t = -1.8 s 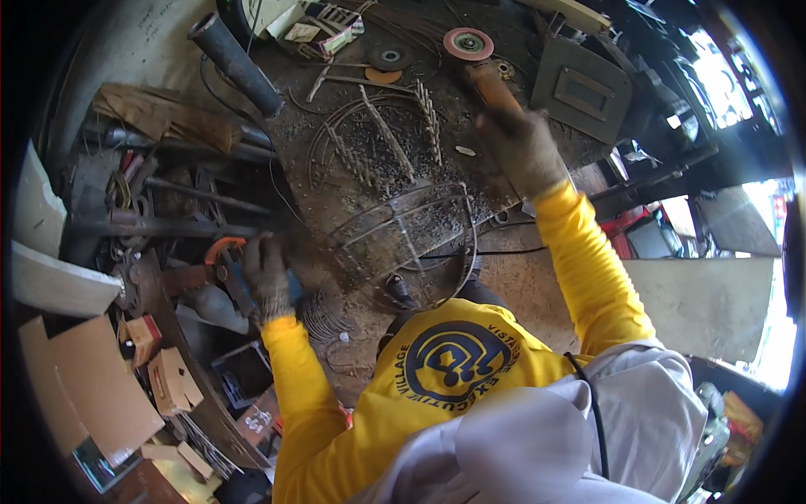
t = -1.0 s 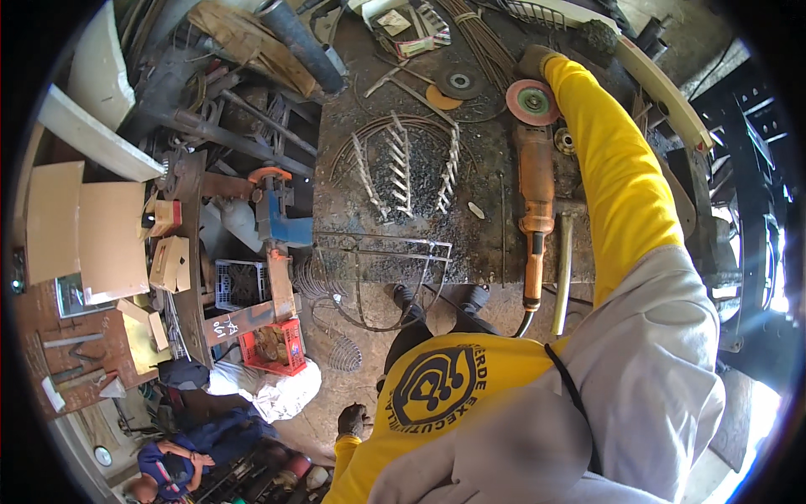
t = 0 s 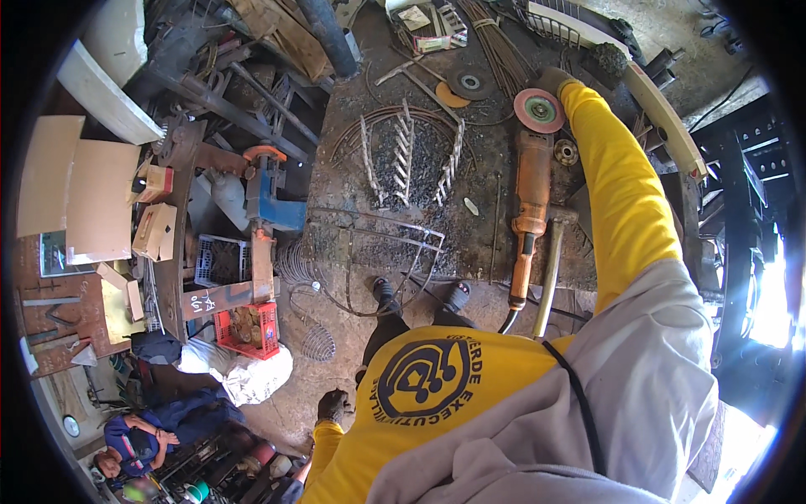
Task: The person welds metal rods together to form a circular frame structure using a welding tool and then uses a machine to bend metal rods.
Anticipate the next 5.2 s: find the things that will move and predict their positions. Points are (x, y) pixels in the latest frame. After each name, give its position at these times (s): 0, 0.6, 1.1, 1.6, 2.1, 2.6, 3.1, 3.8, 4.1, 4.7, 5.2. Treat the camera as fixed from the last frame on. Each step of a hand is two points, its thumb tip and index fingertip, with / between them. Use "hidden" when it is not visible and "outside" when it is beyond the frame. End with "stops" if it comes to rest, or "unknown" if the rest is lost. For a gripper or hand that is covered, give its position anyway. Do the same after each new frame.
bunch of thin metal rods: hidden hidden hidden hidden hidden hidden (538, 56) (563, 82) (606, 86) (499, 299) (489, 412)
left hand: (345, 392)/(347, 395) (351, 398)/(351, 397) (347, 390)/(351, 396) (350, 392)/(352, 393) (346, 389)/(350, 394) (351, 387)/(352, 387) (349, 387)/(351, 389) (349, 375)/(353, 380) (343, 361)/(345, 366) (369, 337)/(404, 312) (488, 436)/(504, 435)
right hand: (529, 83)/(538, 79) (529, 91)/(533, 86) (531, 91)/(536, 87) (536, 83)/(541, 82) (528, 89)/(539, 85) (548, 81)/(551, 79) (553, 86)/(552, 90) (590, 107)/(593, 112) (646, 117)/(644, 123) (476, 371)/(475, 359) (433, 433)/(440, 416)

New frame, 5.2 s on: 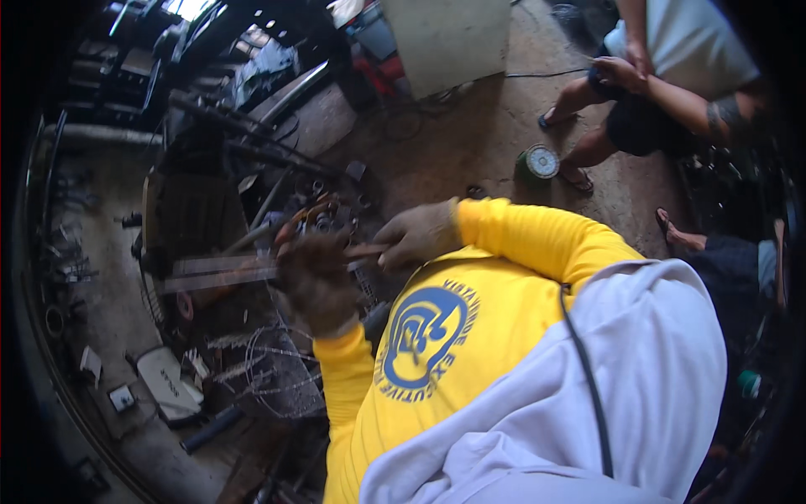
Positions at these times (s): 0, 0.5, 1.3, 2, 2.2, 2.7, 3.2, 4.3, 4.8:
bunch of thin metal rods: (277, 262) (407, 50) (452, 23) outside outside outside outside outside outside
left hand: (285, 251)/(290, 228) (422, 47)/(426, 38) (451, 38)/(450, 34) (470, 23)/(466, 30) (504, 7)/(499, 14) outside outside outside outside
right hand: (387, 263)/(385, 257) (481, 87)/(457, 113) (523, 43)/(513, 49) (576, 53)/(577, 59) (584, 48)/(587, 55) outside outside outside outside

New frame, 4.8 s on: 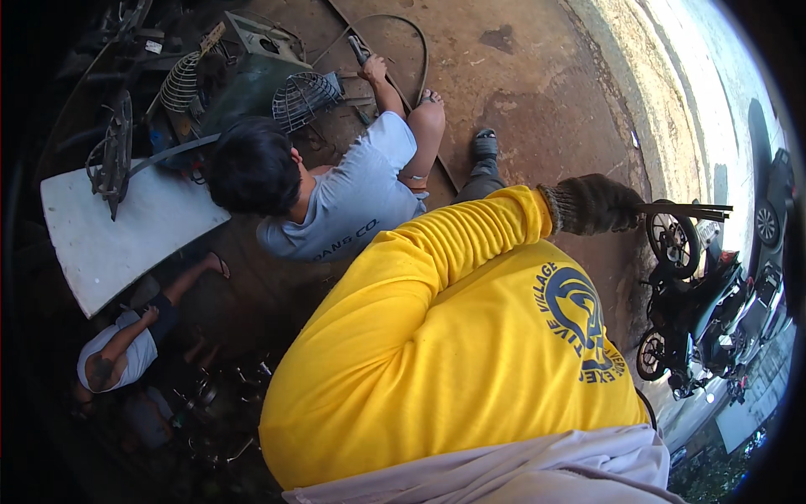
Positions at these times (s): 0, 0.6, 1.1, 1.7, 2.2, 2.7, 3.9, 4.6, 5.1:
bunch of thin metal rods: (649, 208) outside outside outside outside hidden hidden hidden hidden
left hand: (634, 219)/(638, 216) outside outside outside outside unknown
right hand: (578, 265)/(572, 263) (606, 91)/(606, 100) outside unknown

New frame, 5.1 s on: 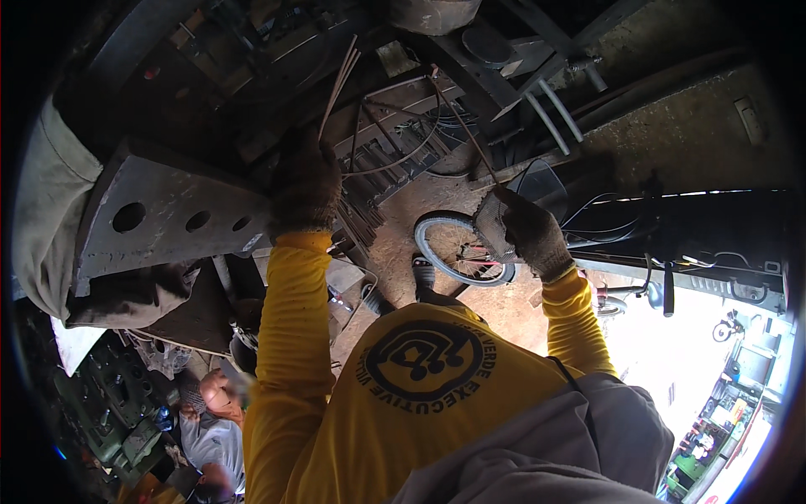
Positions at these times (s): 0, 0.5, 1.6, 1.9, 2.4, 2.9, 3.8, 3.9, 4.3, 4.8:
single thin metal rod: (469, 135) (469, 135) (434, 138) (435, 138) (442, 128) (435, 130) (436, 122) (435, 119) (432, 120) (439, 116)
right hand: (508, 227)/(505, 216) (499, 223)/(486, 202) (382, 180)/(372, 177) (394, 187)/(383, 168) (355, 165)/(363, 155) (396, 175)/(392, 156) (407, 146)/(398, 141) (418, 138)/(402, 137) (424, 137)/(402, 135) (410, 149)/(405, 131)

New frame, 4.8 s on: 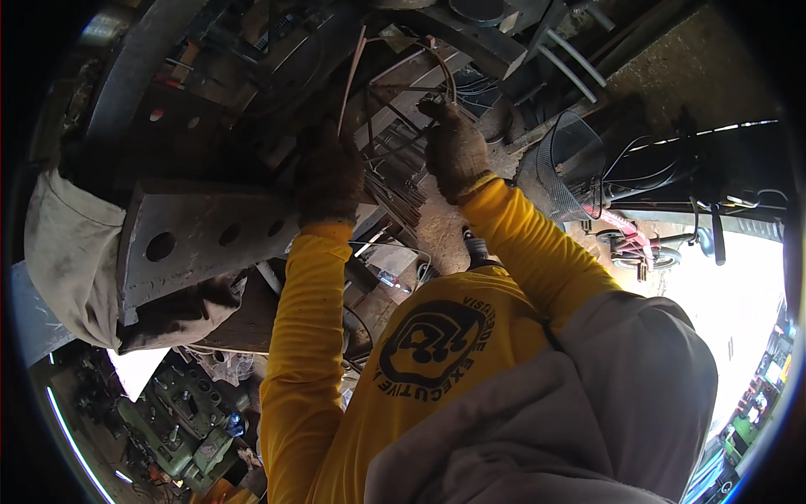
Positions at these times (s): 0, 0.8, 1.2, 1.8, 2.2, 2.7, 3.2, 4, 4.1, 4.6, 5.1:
bunch of thin metal rods: (341, 123) (327, 118) (372, 201) (368, 172) (304, 117) (375, 167) (423, 200) (414, 203) (402, 203) (352, 202) (332, 194)
single thin metal rod: (451, 86) (462, 81) (537, 85) (486, 178) (523, 136) (491, 133) (494, 130) (491, 136) (488, 135) (453, 120) (441, 93)
left hand: (352, 129)/(336, 124) (343, 128)/(326, 124) (417, 231)/(405, 203) (404, 188)/(400, 196) (343, 121)/(333, 121) (402, 169)/(398, 172) (451, 222)/(446, 220) (438, 214)/(439, 221) (432, 215)/(434, 222) (380, 205)/(380, 201) (370, 197)/(354, 183)
right hand: (430, 124)/(421, 107) (452, 125)/(433, 120) (468, 144)/(442, 127) (534, 188)/(523, 153) (507, 131)/(491, 121) (468, 143)/(458, 119) (476, 132)/(458, 117) (480, 80)/(436, 102) (481, 82)/(433, 102) (421, 130)/(423, 119) (454, 86)/(420, 91)

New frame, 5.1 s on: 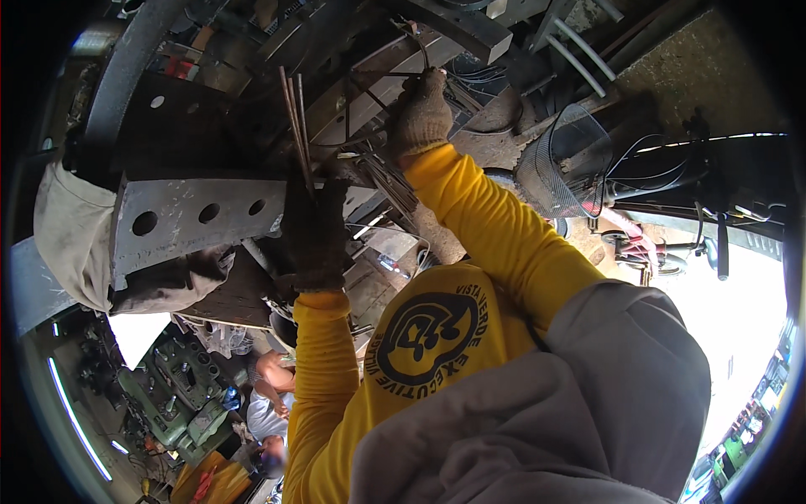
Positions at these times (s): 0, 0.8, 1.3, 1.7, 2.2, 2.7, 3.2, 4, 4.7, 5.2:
bunch of thin metal rods: (309, 176) (377, 158) (385, 150) (387, 144) (357, 127) (405, 141) (370, 130) (396, 130) (395, 141) (354, 138)
left hand: (345, 180)/(332, 166) (386, 171)/(370, 162) (381, 159)/(365, 143) (393, 148)/(378, 140) (369, 143)/(356, 132) (395, 151)/(388, 133) (370, 141)/(359, 126) (395, 136)/(377, 130) (395, 146)/(385, 128) (360, 157)/(352, 142)
right hand: (439, 71)/(405, 76) (445, 54)/(398, 64) (426, 57)/(391, 68) (395, 90)/(400, 78) (409, 100)/(385, 101) (414, 114)/(404, 98) (402, 103)/(391, 94) (396, 120)/(393, 100) (409, 104)/(406, 93) (411, 125)/(402, 102)

